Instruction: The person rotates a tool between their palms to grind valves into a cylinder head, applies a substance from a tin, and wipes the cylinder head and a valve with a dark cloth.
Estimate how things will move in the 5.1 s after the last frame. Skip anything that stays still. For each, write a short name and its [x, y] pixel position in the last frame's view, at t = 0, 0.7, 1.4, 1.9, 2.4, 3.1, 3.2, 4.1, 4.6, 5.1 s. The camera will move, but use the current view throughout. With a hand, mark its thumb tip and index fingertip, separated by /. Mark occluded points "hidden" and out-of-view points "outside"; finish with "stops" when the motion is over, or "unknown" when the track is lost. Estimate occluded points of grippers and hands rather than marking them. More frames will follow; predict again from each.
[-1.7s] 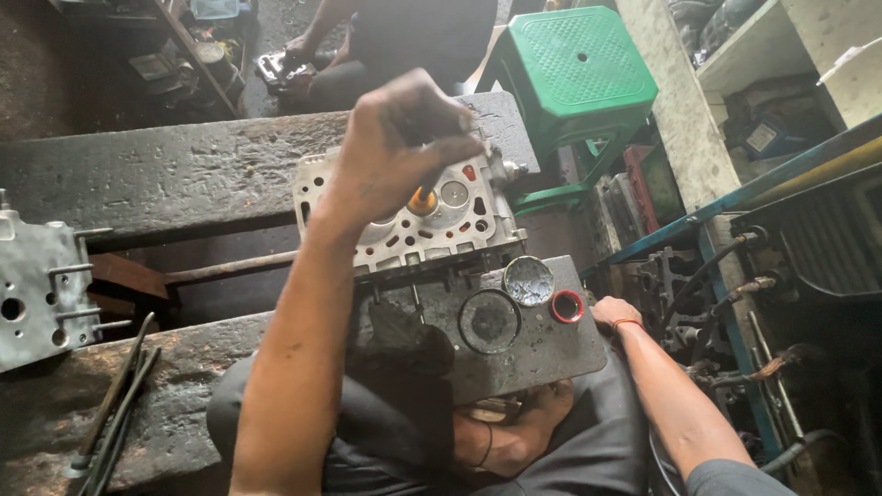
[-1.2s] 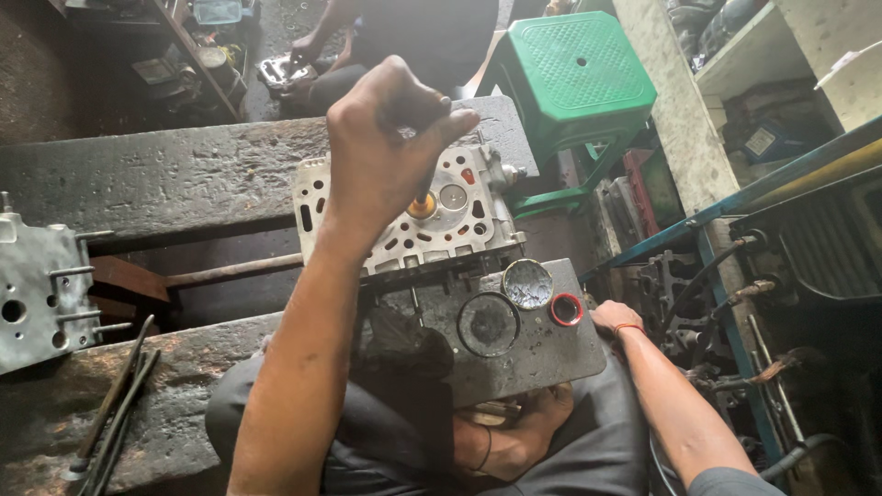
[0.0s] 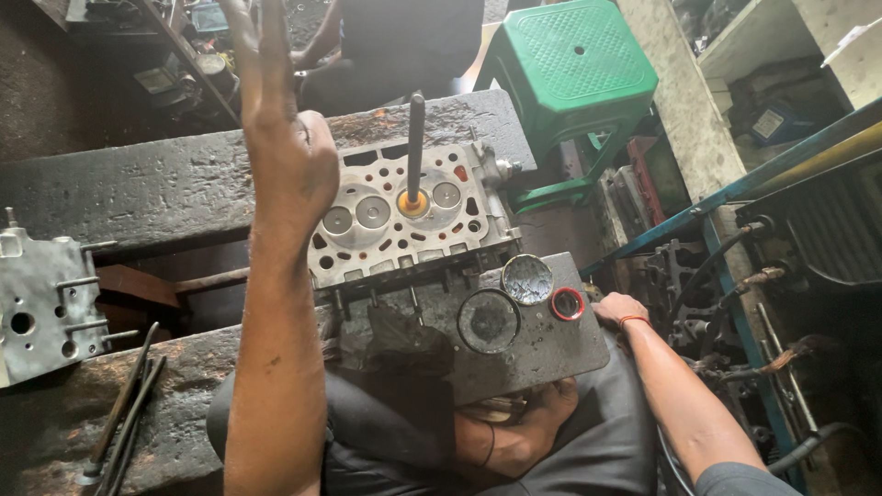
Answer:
black lapping stick with orange suction cup: [415, 154] [415, 154] [415, 154] [418, 164] [418, 162] [420, 164] [418, 163] [414, 165] [413, 163] [421, 172]
left hand: [292, 117]/[272, 12] [282, 119]/[312, 34] [330, 92]/[324, 39] [430, 128]/[443, 96] [454, 88]/[423, 83] [436, 129]/[437, 114] [448, 114]/[432, 102] [449, 103]/[405, 112] [441, 93]/[407, 94] [449, 127]/[444, 110]

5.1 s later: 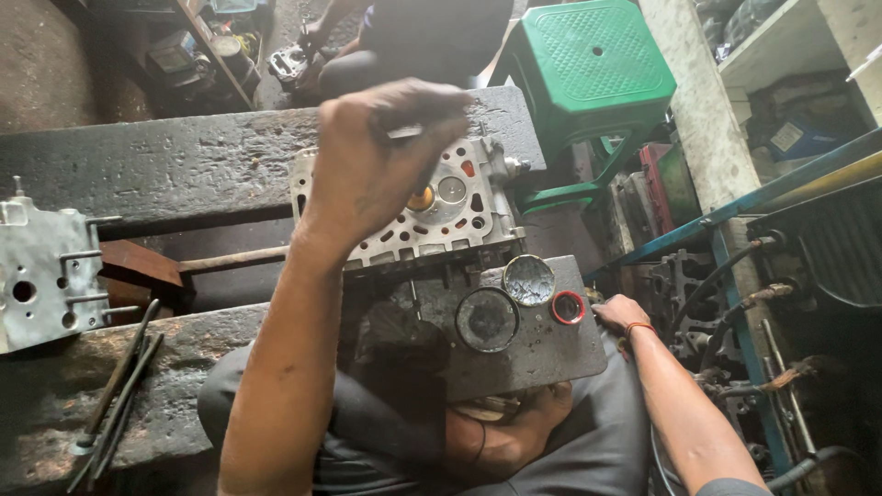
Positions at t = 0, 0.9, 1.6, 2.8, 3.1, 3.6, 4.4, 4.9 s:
black lapping stick with orange suction cup: [427, 165] [423, 143] [428, 157] [426, 148] [436, 147] [423, 150] [471, 153] [556, 410]
left hand: [458, 121]/[454, 104] [413, 174]/[416, 131] [445, 119]/[460, 80] [429, 7]/outside [449, 31]/outside [423, 25]/outside [283, 101]/[224, 70] [448, 217]/[425, 207]
right hand: [586, 303]/[600, 311] [585, 302]/[599, 309] [585, 302]/[598, 310] outside [428, 22]/outside [419, 46]/outside [542, 61]/[506, 85] [573, 333]/[495, 363]

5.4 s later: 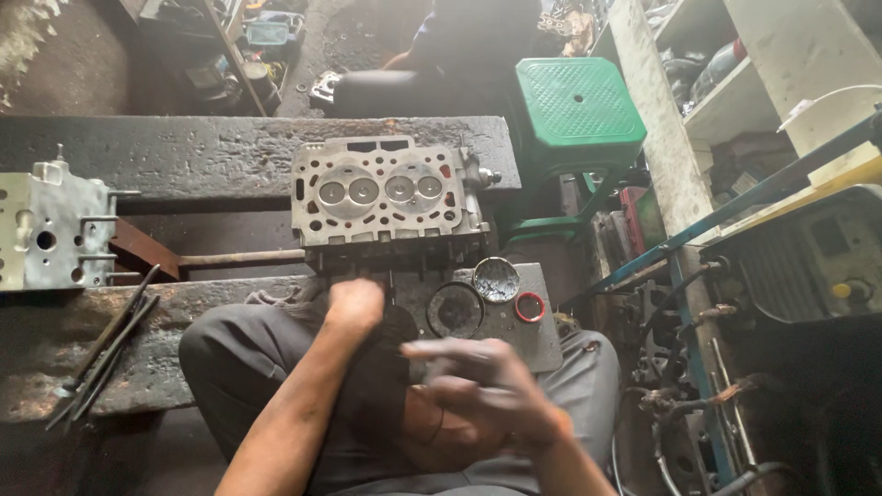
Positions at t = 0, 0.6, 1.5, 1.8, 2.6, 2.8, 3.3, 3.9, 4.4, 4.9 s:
black lapping stick with orange suction cup: [460, 353] [430, 329] [462, 400] [493, 288] [493, 295] [490, 296] hidden hidden [424, 377] [446, 382]
dark cloth: [378, 327] [367, 314] [352, 317] [395, 269] [323, 272] [347, 280] [374, 298] [377, 301] [249, 252] [367, 190]
left hand: [374, 301]/[373, 298] [385, 288]/[382, 274] [293, 247]/[295, 243] [348, 252]/[340, 227] [341, 258]/[333, 244] [345, 260]/[338, 247] [393, 294]/[386, 278] [367, 312]/[371, 270] [267, 211]/[260, 201] [414, 213]/[393, 162]
right hand: [433, 388]/[401, 345] [398, 332]/[410, 331] [426, 398]/[425, 385] [472, 274]/[460, 252] [457, 283]/[499, 208] [454, 288]/[490, 215] [409, 307]/[411, 251] [424, 308]/[419, 295] [388, 379]/[376, 357] [409, 385]/[398, 372]

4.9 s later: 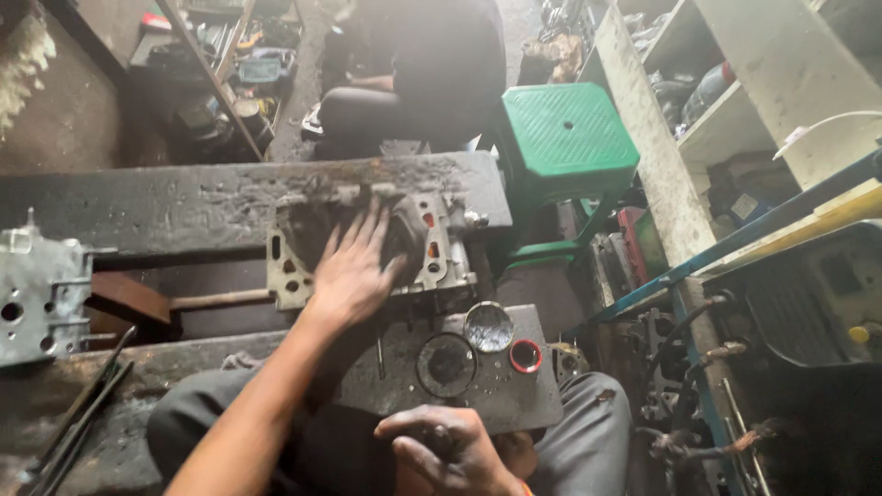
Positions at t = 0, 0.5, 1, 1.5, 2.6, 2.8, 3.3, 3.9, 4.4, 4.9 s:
black lapping stick with orange suction cup: [441, 438] [438, 449] [435, 458] [432, 468] [417, 490] stops
dark cloth: [351, 237] [356, 227] [364, 232] [368, 213] [332, 227] [350, 230] [381, 247] [363, 228] [295, 178] [408, 213]
left hand: [404, 252]/[381, 200] [410, 257]/[380, 210] [425, 259]/[393, 212] [424, 230]/[404, 180] [396, 263]/[347, 217] [382, 273]/[357, 221] [397, 280]/[384, 241] [399, 250]/[364, 211] [366, 240]/[357, 228] [412, 250]/[406, 234]
right hand: [402, 444]/[390, 430] [392, 463]/[383, 454] [389, 478]/[379, 469] [400, 476]/[388, 471] outside/[403, 495] outside/[395, 493] [376, 490]/[386, 485] [372, 492]/[387, 486] [373, 489]/[399, 487] [375, 491]/[396, 487]

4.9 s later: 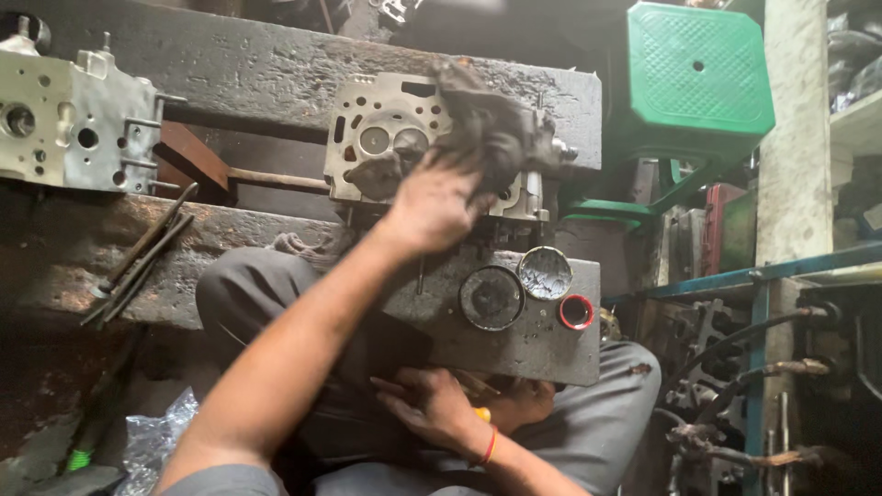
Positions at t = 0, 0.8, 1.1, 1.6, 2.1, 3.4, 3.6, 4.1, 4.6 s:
black lapping stick with orange suction cup: [427, 400] [431, 406] [433, 408] [428, 404] [455, 388] [631, 429] [642, 430] [624, 312] [371, 286]
dark cloth: [482, 135] [208, 105] [424, 141] [420, 134] [388, 277] [398, 287] stops
left hand: [477, 178]/[474, 159] [196, 90]/[186, 86] [481, 170]/[480, 133] [467, 173]/[465, 137] [385, 287]/[376, 274] [390, 381]/[355, 342] [436, 405]/[459, 360] [393, 61]/[392, 59] [320, 34]/[327, 16]
right hand: [388, 395]/[408, 397] [386, 409]/[377, 392] [382, 408]/[377, 395] [390, 406]/[387, 403] [417, 387]/[415, 376] [604, 407]/[616, 407] [607, 404]/[620, 393] [670, 313]/[666, 294] [416, 268]/[373, 261]

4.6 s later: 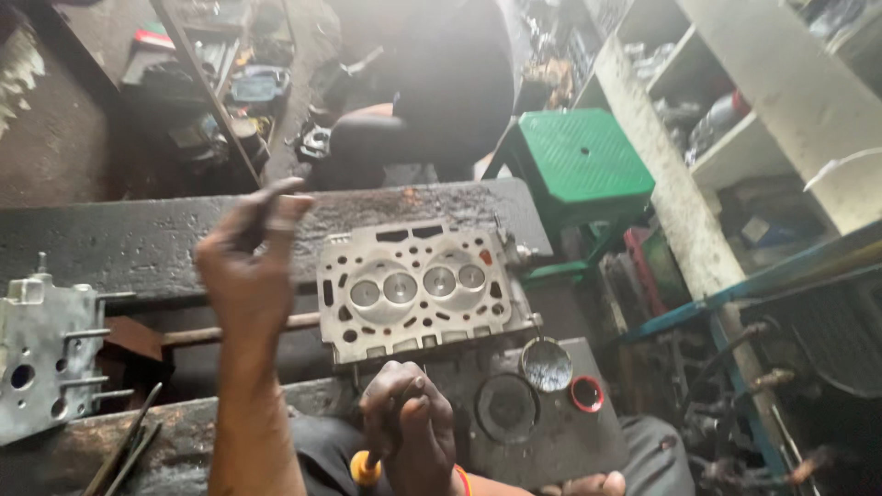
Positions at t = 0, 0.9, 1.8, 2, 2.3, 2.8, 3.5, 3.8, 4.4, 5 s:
black lapping stick with orange suction cup: [390, 430] [274, 398] [278, 319] [303, 323] [306, 384] [532, 380] [293, 337] [299, 331] [294, 337] [318, 348]
left hand: [291, 202]/[294, 183] [103, 443]/[39, 408] [133, 429]/[20, 417] [132, 370]/[34, 341] [143, 366]/[53, 335] [62, 311]/[263, 177] [54, 391]/outside [90, 364]/[30, 290] [76, 366]/[10, 309] [258, 244]/[269, 215]
right hand: [433, 396]/[383, 400] [284, 395]/[275, 415] [250, 318]/[226, 307] [292, 318]/[260, 325] [310, 365]/[280, 363] [541, 322]/[534, 348] [282, 311]/[260, 279] [295, 333]/[271, 335] [266, 301]/[256, 276] [314, 350]/[287, 323]

